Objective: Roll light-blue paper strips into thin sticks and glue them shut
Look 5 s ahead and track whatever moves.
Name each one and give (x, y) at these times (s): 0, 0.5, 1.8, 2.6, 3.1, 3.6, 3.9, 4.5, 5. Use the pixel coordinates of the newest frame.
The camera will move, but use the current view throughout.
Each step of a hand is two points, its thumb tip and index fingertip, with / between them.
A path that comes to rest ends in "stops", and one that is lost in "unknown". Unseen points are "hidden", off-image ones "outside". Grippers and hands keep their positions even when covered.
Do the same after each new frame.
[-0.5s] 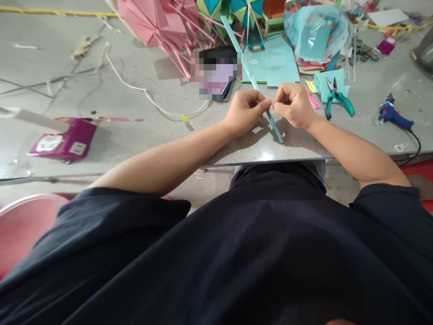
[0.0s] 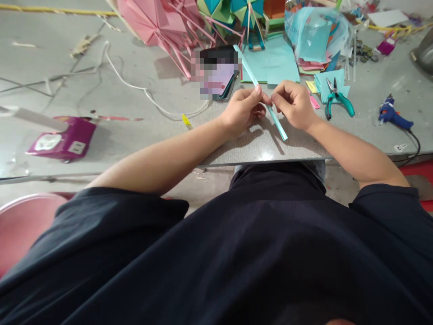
light-blue rolled paper strip: (261, 93) (266, 97) (246, 74) (241, 77) (243, 79) (245, 71) (245, 68) (234, 57) (237, 61)
dark blue hot glue gun: (392, 114) (392, 114) (392, 114) (392, 114) (392, 114) (361, 98) hidden (266, 89) (272, 90)
left hand: (266, 81)/(264, 103) (268, 91)/(267, 113) (264, 96)/(245, 85) (254, 75)/(248, 84) (250, 77)/(248, 80) (257, 74)/(249, 81) (256, 68)/(247, 79) (243, 63)/(236, 70) (247, 68)/(239, 76)
right hand: (262, 93)/(274, 103) (260, 106)/(265, 105) (259, 111)/(267, 114) (269, 120)/(273, 118) (362, 103)/(363, 99) (366, 112)/(365, 107) (317, 92)/(311, 99) (285, 103)/(285, 106) (284, 97)/(283, 109)

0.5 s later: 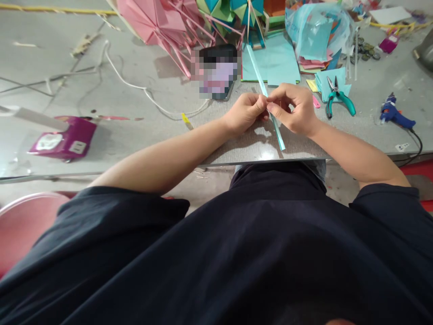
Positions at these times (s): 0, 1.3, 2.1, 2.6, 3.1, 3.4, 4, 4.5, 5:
light-blue rolled paper strip: (266, 96) (246, 73) (241, 76) (243, 78) (245, 70) (245, 67) (233, 56) (237, 60) (238, 61)
dark blue hot glue gun: (394, 114) (394, 114) (394, 114) (394, 114) (362, 97) hidden (265, 87) (271, 89) (271, 92)
left hand: (268, 90)/(267, 112) (265, 95)/(245, 84) (254, 74)/(248, 83) (250, 76)/(248, 79) (257, 73)/(249, 80) (256, 66)/(247, 78) (243, 61)/(236, 69) (247, 66)/(238, 75) (248, 71)/(241, 75)
right hand: (260, 105)/(266, 104) (259, 110)/(268, 113) (269, 120)/(273, 117) (363, 102)/(364, 97) (368, 111)/(366, 106) (318, 91)/(311, 98) (285, 102)/(286, 105) (284, 96)/(283, 108) (280, 103)/(288, 108)

